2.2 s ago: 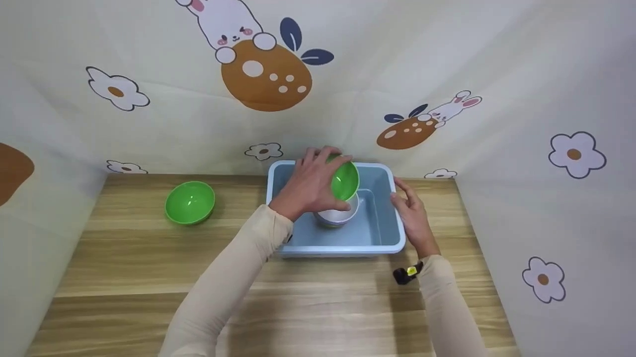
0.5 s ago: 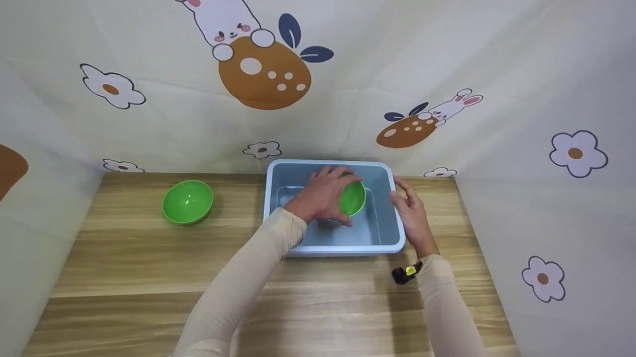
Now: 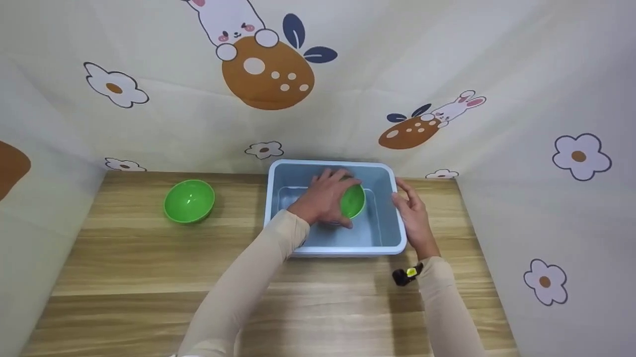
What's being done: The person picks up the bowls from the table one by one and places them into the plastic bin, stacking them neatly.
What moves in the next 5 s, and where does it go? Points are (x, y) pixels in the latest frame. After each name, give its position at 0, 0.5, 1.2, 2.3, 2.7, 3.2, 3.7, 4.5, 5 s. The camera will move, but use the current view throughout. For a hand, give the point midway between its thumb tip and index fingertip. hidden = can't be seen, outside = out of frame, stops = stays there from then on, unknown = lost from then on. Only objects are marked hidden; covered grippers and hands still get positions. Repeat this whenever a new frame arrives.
left hand: (355, 207) (351, 210) (347, 212) (350, 214) (350, 203) (346, 197) (336, 188) (314, 183) (294, 178)

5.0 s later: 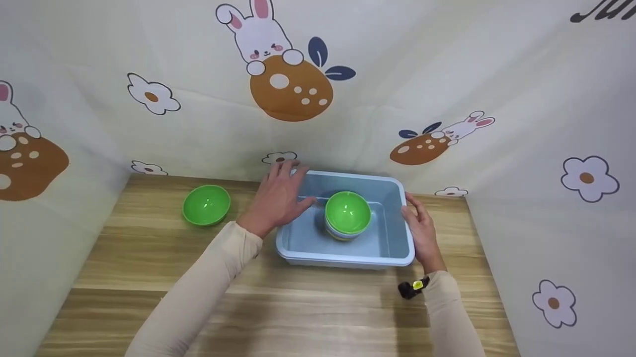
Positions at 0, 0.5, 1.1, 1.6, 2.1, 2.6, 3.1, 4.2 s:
left hand: (308, 186) (281, 179) (250, 183) (228, 189) (217, 187) (221, 191) (219, 191) (220, 199)

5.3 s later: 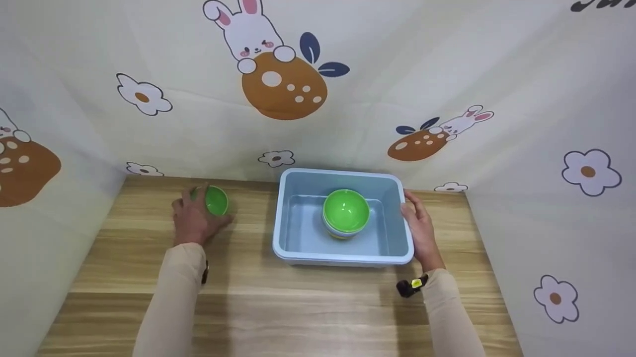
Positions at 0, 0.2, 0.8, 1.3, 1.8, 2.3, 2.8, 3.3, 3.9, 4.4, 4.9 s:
green plastic bowl: (205, 203) (204, 204) (205, 202) (206, 200) (210, 196) (218, 190) (226, 179) (239, 174) (262, 170) (287, 171) (308, 176)
left hand: (215, 203) (214, 202) (214, 200) (216, 200) (221, 193) (230, 189) (237, 181) (252, 178) (275, 176) (299, 177) (322, 182)

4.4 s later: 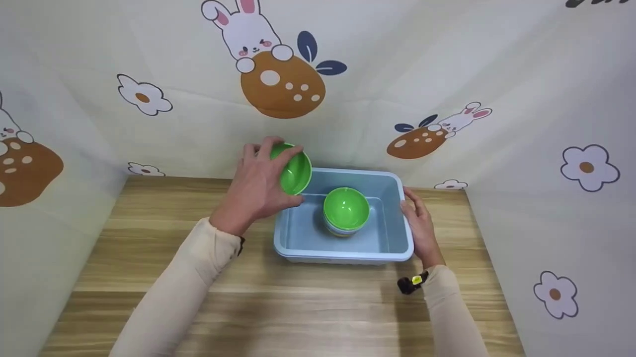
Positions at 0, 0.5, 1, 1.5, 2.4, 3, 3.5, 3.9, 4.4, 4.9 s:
green plastic bowl: (286, 170) (307, 174) (326, 179) (342, 185) (352, 193) (354, 198) (351, 199) (351, 200) (351, 204) (350, 207)
left hand: (298, 175) (321, 180) (338, 186) (355, 194) (365, 203) (366, 212) (363, 212) (363, 215) (363, 218) (362, 221)

